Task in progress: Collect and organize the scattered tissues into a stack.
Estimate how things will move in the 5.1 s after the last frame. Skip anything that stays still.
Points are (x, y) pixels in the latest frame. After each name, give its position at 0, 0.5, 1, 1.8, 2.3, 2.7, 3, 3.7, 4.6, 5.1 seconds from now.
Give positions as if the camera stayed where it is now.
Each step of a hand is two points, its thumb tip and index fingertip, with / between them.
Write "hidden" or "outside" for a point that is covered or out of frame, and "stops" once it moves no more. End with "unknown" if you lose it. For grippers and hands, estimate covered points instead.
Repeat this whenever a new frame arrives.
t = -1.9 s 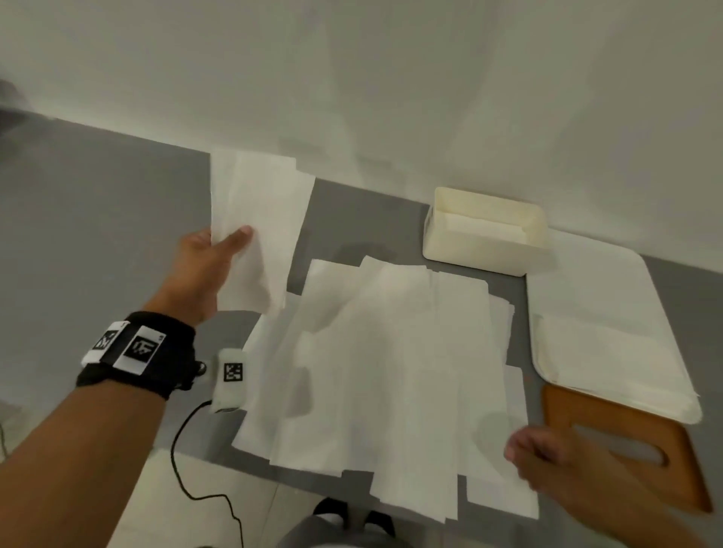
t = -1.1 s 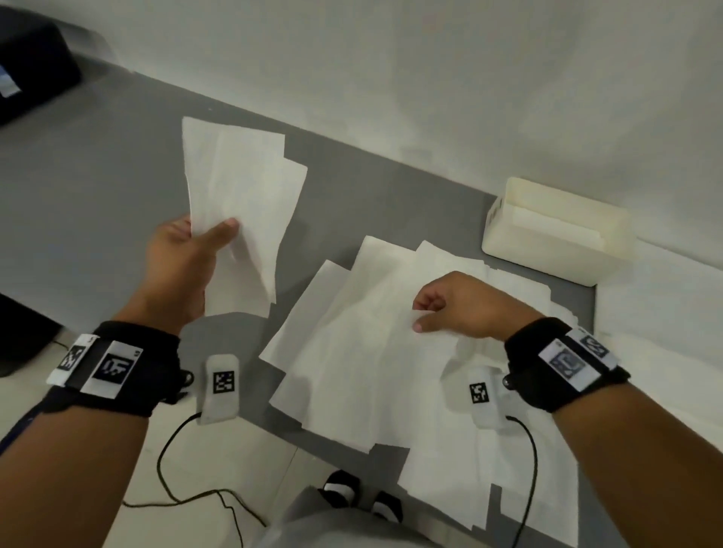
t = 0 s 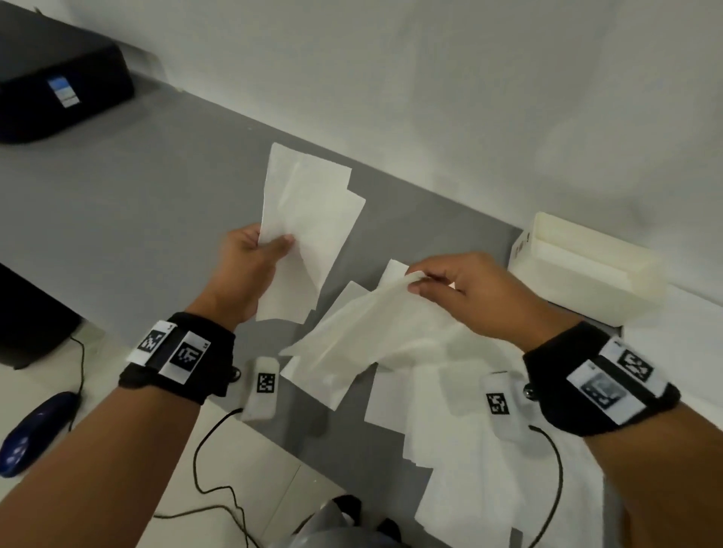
stack of white tissues: (305, 229) (408, 267) (351, 203) (374, 226) (408, 227) (439, 216) (427, 268) (454, 290) (453, 288) (447, 307)
white folded tissue: (367, 333) (450, 262) hidden hidden hidden hidden hidden hidden hidden hidden
white folded tissue: (446, 384) (446, 384) (446, 384) (484, 317) (712, 237) (615, 229) (554, 278) hidden hidden hidden
left hand: (289, 239)/(298, 239) (423, 192)/(448, 221) (338, 193)/(345, 187) (361, 228)/(367, 219) (398, 221)/(402, 212) (444, 235)/(456, 232) (446, 260)/(445, 252) (452, 250)/(454, 240) (443, 292)/(441, 269) (414, 282)/(425, 269)
right hand: (415, 283)/(410, 290) (470, 197)/(468, 192) (495, 281)/(496, 295) (489, 280)/(484, 276) (569, 253)/(562, 246) (524, 213)/(514, 203) (506, 222)/(502, 214) (452, 207)/(453, 191) (460, 311)/(470, 285) (478, 320)/(468, 304)

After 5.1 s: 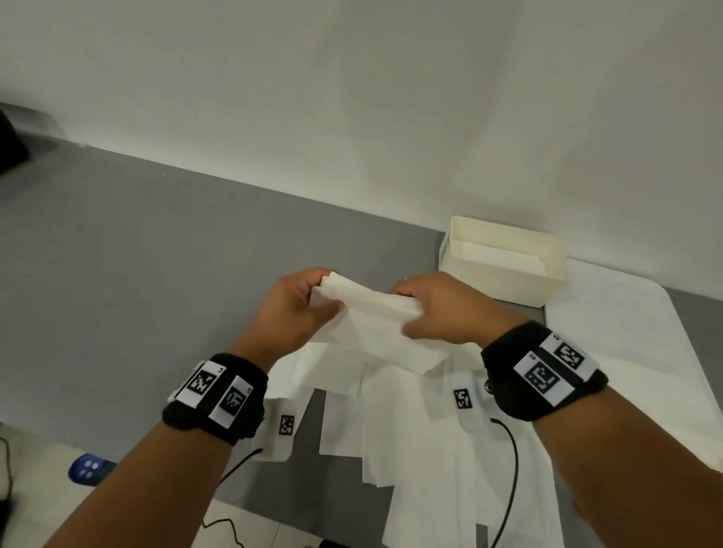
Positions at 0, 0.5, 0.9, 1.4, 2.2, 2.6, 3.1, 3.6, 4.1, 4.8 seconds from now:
stack of white tissues: (376, 323) (380, 355) (385, 344) (420, 298) (342, 288) (248, 250) (260, 269) (310, 278) (239, 272) (189, 274)
white folded tissue: hidden (402, 319) (402, 319) (402, 319) (402, 319) (402, 319) (389, 306) (306, 276) hidden hidden
white folded tissue: (338, 333) (338, 333) (338, 333) (338, 333) (338, 333) (338, 333) (338, 333) (338, 333) (338, 333) (313, 328)
left hand: (341, 305)/(348, 290) (336, 353)/(341, 334) (338, 349)/(344, 337) (400, 284)/(405, 267) (340, 279)/(337, 269) (240, 244)/(240, 223) (248, 259)/(253, 244) (305, 236)/(321, 239) (229, 255)/(230, 244) (177, 260)/(179, 243)
right hand: (408, 329)/(396, 316) (416, 369)/(414, 362) (426, 357)/(423, 350) (435, 284)/(438, 241) (414, 300)/(415, 288) (408, 298)/(425, 290) (407, 299)/(415, 297) (333, 246)/(334, 234) (339, 268)/(354, 269) (324, 325)/(322, 315)

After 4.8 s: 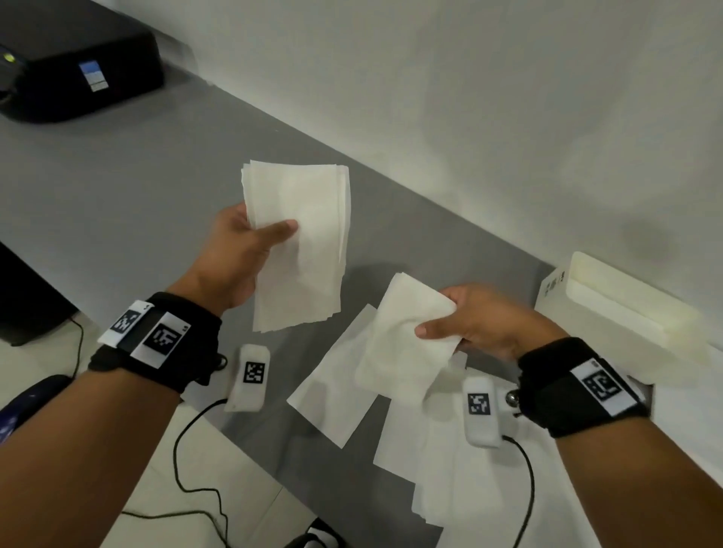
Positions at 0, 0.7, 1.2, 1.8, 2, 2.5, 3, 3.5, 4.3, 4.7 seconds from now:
stack of white tissues: (298, 243) (284, 240) (280, 229) (294, 236) (311, 241) (459, 294) (555, 349) (543, 375) (540, 408) (542, 413)
white folded tissue: (407, 337) (384, 347) (372, 362) (333, 368) (356, 370) (476, 300) hidden hidden hidden hidden
white folded tissue: (337, 384) (337, 384) (323, 408) (338, 419) (352, 419) hidden hidden hidden hidden hidden
left hand: (292, 227)/(296, 209) (277, 222)/(281, 203) (273, 216)/(279, 195) (287, 218)/(291, 201) (308, 225)/(311, 210) (446, 226)/(469, 243) (556, 332)/(551, 308) (536, 377)/(554, 363) (488, 400)/(501, 381) (490, 402)/(503, 362)
right hand: (418, 337)/(415, 324) (404, 327)/(412, 321) (402, 345)/(382, 333) (381, 353)/(381, 328) (398, 360)/(382, 340) (498, 260)/(499, 229) (563, 375)/(579, 343) (531, 398)/(537, 381) (564, 454)/(585, 424) (575, 454)/(606, 424)

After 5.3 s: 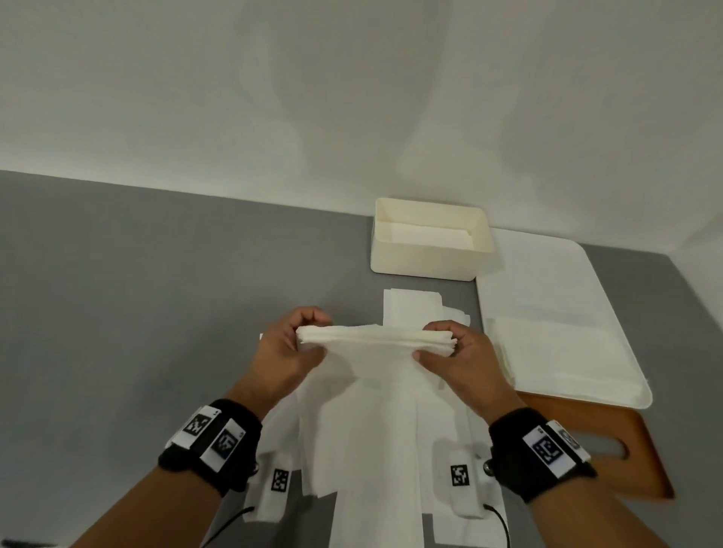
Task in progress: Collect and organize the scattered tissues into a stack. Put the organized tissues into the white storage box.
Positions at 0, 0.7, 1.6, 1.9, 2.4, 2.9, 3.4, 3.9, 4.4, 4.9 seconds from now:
stack of white tissues: (376, 340) (389, 290) (389, 297) (426, 222) (438, 189) (440, 196) (447, 190) (441, 220) (438, 226) (438, 220)
left hand: (323, 353)/(331, 326) (346, 309)/(347, 232) (367, 316)/(382, 277) (403, 224)/(406, 199) (425, 195)/(428, 170) (426, 198)/(426, 177) (420, 194)/(428, 186) (418, 204)/(430, 194) (403, 222)/(412, 212) (406, 196)/(417, 195)
right hand: (416, 355)/(423, 341) (424, 280)/(402, 246) (395, 313)/(395, 289) (439, 233)/(438, 208) (442, 201)/(440, 181) (446, 206)/(446, 187) (476, 170)/(511, 129) (470, 217)/(456, 210) (468, 230)/(458, 225) (479, 210)/(464, 206)

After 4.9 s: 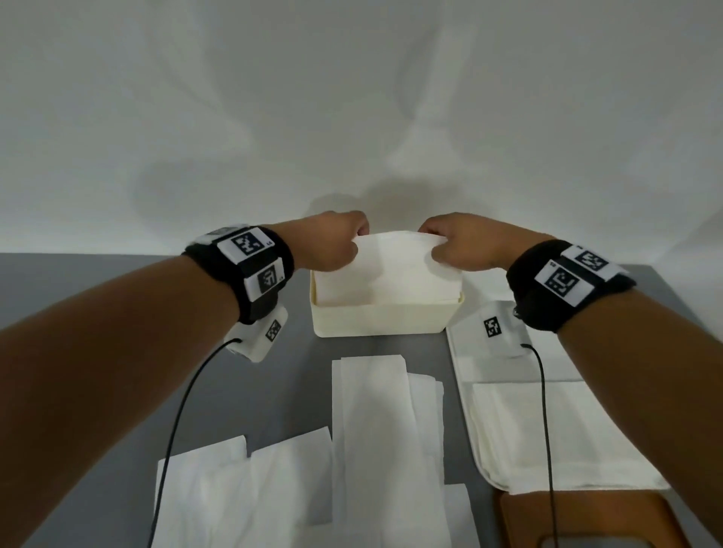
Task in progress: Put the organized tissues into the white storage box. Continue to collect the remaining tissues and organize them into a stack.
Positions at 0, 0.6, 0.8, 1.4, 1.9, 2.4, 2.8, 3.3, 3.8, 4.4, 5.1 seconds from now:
stack of white tissues: (390, 269) (384, 283) stops
small stack of white tissues: (198, 492) (198, 492) (198, 492) (198, 492) outside outside outside (15, 509) outside outside outside
white folded tissues: (285, 486) (285, 486) (285, 486) (285, 486) (285, 486) (285, 486) (281, 511) (299, 390) (268, 380) (311, 428) (256, 365)
left hand: (345, 244)/(360, 238) (360, 299)/(371, 263) (352, 303)/(362, 274) (209, 441)/(203, 408) (203, 489)/(199, 473) (202, 471)/(186, 465) (23, 442)/(31, 445) (82, 389)/(99, 396) (96, 386)/(132, 354) (83, 380)/(78, 342) outside/(28, 364)
right hand: (438, 252)/(421, 247) (411, 294)/(400, 271) (417, 303)/(391, 265) (416, 376)/(427, 394) (334, 471)/(336, 483) (283, 479)/(289, 439) (279, 469)/(281, 464) (264, 415)/(247, 418) (192, 361)/(179, 356) outside (135, 378)/(123, 274)

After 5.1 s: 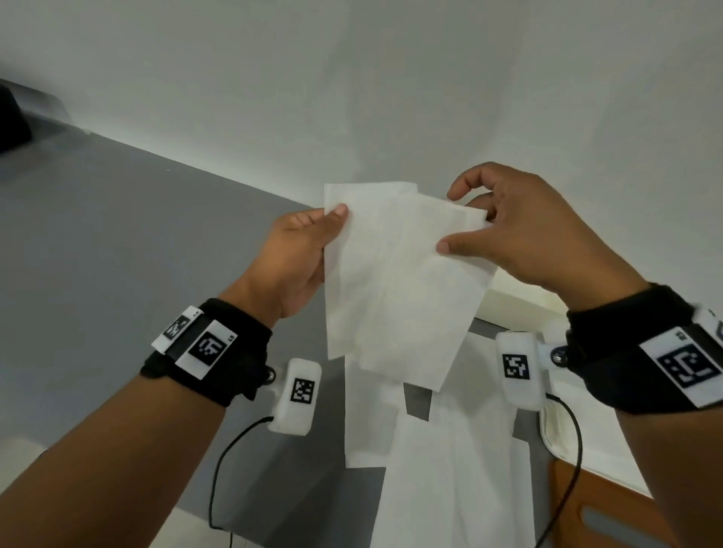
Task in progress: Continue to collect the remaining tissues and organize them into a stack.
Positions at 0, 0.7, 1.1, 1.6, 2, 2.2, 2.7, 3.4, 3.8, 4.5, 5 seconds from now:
small stack of white tissues: (359, 266) (404, 276) (393, 305) (318, 279) (310, 289) (315, 286) (370, 303) (368, 311) (373, 313) (377, 312) (380, 316)
white folded tissues: (424, 292) (419, 284) (400, 298) hidden hidden hidden hidden hidden hidden hidden hidden
white folded tissue: (371, 412) (371, 412) (371, 412) (371, 412) (367, 351) (423, 313) (410, 454) (425, 482) (444, 479) (473, 388) (480, 387)
left hand: (341, 212)/(363, 233) (373, 200)/(406, 224) (402, 273)/(406, 253) (311, 253)/(320, 243) (305, 264)/(311, 259) (311, 261)/(317, 256) (368, 275)/(372, 268) (366, 284)/(373, 279) (369, 286)/(377, 282) (372, 283)/(379, 281) (374, 288)/(381, 287)
right hand: (437, 249)/(451, 200) (417, 243)/(439, 234) (406, 252)/(414, 245) (378, 368)/(384, 337) (371, 330)/(380, 323) (422, 324)/(420, 311) (433, 439)/(441, 429) (417, 451)/(422, 406) (430, 447)/(424, 409) (464, 370)/(463, 335) (470, 358)/(471, 337)

